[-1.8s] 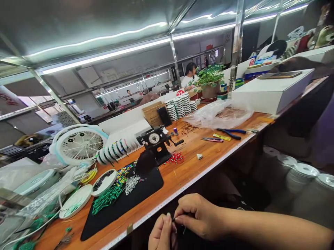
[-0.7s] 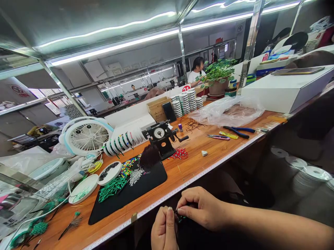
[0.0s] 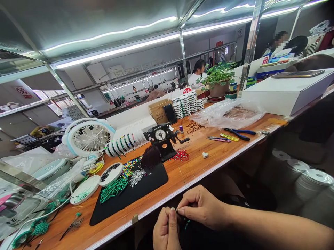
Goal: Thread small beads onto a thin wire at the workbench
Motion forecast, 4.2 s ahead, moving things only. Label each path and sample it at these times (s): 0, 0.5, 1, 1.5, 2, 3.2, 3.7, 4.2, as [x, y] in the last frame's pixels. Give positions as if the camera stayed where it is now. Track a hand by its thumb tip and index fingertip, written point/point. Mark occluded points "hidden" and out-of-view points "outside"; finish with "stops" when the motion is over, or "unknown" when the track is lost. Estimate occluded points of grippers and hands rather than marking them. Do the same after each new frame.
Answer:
dark cord with green beads: [179, 216] [180, 216] [179, 216] [179, 215] [181, 216] [174, 221] [178, 218] [182, 216]
right hand: [180, 212]/[178, 219] [181, 213]/[180, 219] [182, 212]/[180, 216] [182, 212]/[180, 217] [183, 212]/[182, 217] [179, 213]/[181, 219] [191, 194]/[180, 184] [190, 219]/[186, 225]

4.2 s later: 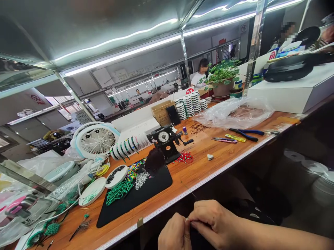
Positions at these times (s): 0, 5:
dark cord with green beads: [187, 221] [165, 222]
blue-handled pliers: [245, 133] [188, 224]
left hand: [185, 220]/[186, 233] [168, 210]/[164, 219]
right hand: [196, 224]/[191, 230] [195, 234]/[209, 245]

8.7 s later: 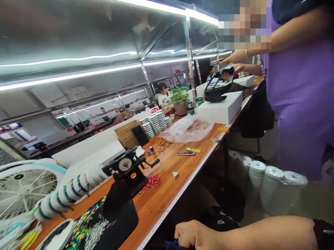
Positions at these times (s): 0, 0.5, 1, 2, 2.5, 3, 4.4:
dark cord with green beads: hidden hidden [163, 188] [170, 174] [172, 170] [169, 178] hidden
blue-handled pliers: [172, 244] [199, 141] [203, 139] stops
pink and purple thread snips: [186, 153] [186, 153] [180, 153] [177, 154] [175, 155] [185, 154] [185, 154]
right hand: outside [199, 144]/[203, 145] [184, 153]/[185, 153] unknown

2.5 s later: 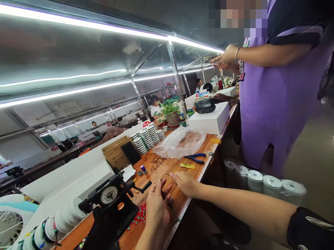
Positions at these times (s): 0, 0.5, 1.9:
dark cord with green beads: [165, 197] [162, 209] hidden
pink and purple thread snips: [169, 175] [180, 172] [180, 172]
left hand: [162, 181]/[162, 181] [157, 188]/[158, 188] unknown
right hand: [171, 173]/[173, 182] [186, 167]/[185, 163] [187, 210]/[180, 211]

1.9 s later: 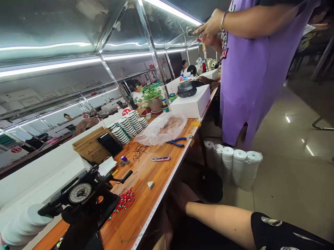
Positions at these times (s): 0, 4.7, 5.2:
right hand: [168, 192]/[162, 194] outside outside

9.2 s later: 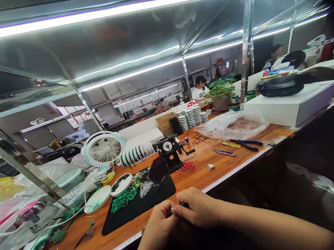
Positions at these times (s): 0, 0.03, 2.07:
dark cord with green beads: [180, 206] [180, 207] [178, 220]
right hand: [175, 209]/[183, 212] [175, 210]/[184, 213] [183, 228]/[185, 220]

